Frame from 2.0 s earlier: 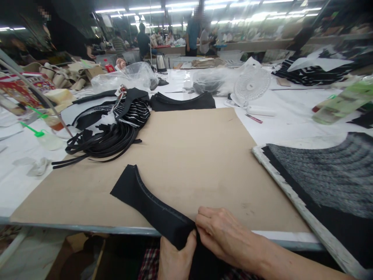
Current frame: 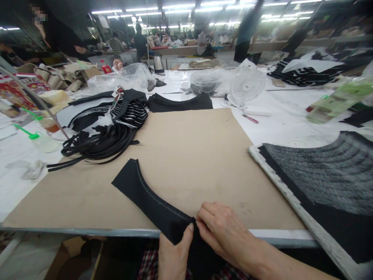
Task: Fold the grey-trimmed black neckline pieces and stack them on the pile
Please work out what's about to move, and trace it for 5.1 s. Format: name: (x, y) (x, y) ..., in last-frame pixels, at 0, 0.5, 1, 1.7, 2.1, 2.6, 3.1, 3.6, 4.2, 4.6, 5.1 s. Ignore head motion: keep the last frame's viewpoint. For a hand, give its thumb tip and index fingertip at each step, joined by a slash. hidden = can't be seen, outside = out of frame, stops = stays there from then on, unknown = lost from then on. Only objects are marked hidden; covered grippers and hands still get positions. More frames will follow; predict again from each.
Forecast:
left hand: (189, 220)/(178, 214) (189, 220)/(179, 214) (189, 220)/(179, 216) (188, 222)/(176, 216) (188, 226)/(177, 218) (188, 227)/(179, 220) (189, 228)/(178, 221) (189, 226)/(178, 220) (190, 222)/(178, 212) stops
right hand: (201, 221)/(200, 229) (202, 221)/(205, 224) (204, 225)/(201, 224) (202, 218)/(197, 221) (195, 213)/(206, 224) (193, 217)/(207, 225) (197, 218)/(201, 228) (199, 210)/(203, 226) (200, 214)/(206, 229) stops

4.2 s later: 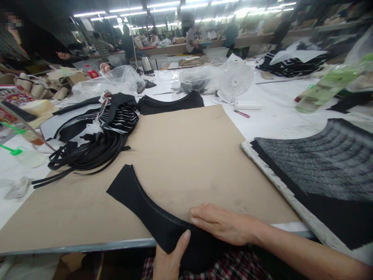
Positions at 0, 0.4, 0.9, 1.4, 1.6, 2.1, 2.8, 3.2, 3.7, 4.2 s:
black curved neckline piece with bound edge: (170, 229) (169, 229) (170, 228) (170, 229) (170, 233) (170, 232) (167, 234) (158, 249) (158, 246) (160, 205)
left hand: (185, 227)/(174, 217) (184, 227)/(174, 218) (184, 228)/(174, 218) (185, 231)/(175, 220) (187, 232)/(180, 225) (184, 234)/(177, 225) (181, 230)/(177, 223) (185, 232)/(176, 253) (188, 246)/(180, 248) (123, 190)/(125, 176)
right hand: (192, 219)/(200, 233) (193, 222)/(199, 234) (194, 221)/(200, 233) (195, 226)/(198, 233) (200, 233)/(196, 234) (195, 225)/(199, 232) (203, 227)/(198, 236) (209, 228)/(208, 242) (211, 225)/(207, 237) unknown

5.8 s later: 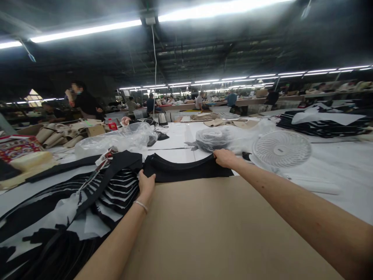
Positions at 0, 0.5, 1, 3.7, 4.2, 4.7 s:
black curved neckline piece with bound edge: (185, 170) (193, 169) stops
right hand: (214, 159)/(215, 155) (234, 182)/(227, 179) unknown

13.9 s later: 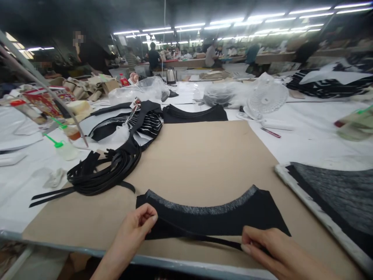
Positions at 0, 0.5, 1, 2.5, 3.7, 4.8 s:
narrow black binding strip: (198, 237) (205, 262) (215, 255) (206, 231) (208, 232) (212, 218)
right hand: (243, 243)/(252, 261) (240, 262)/(242, 278) (232, 250)/(237, 266) (219, 231)/(206, 210) (222, 234)/(212, 213) (224, 213)/(227, 220)

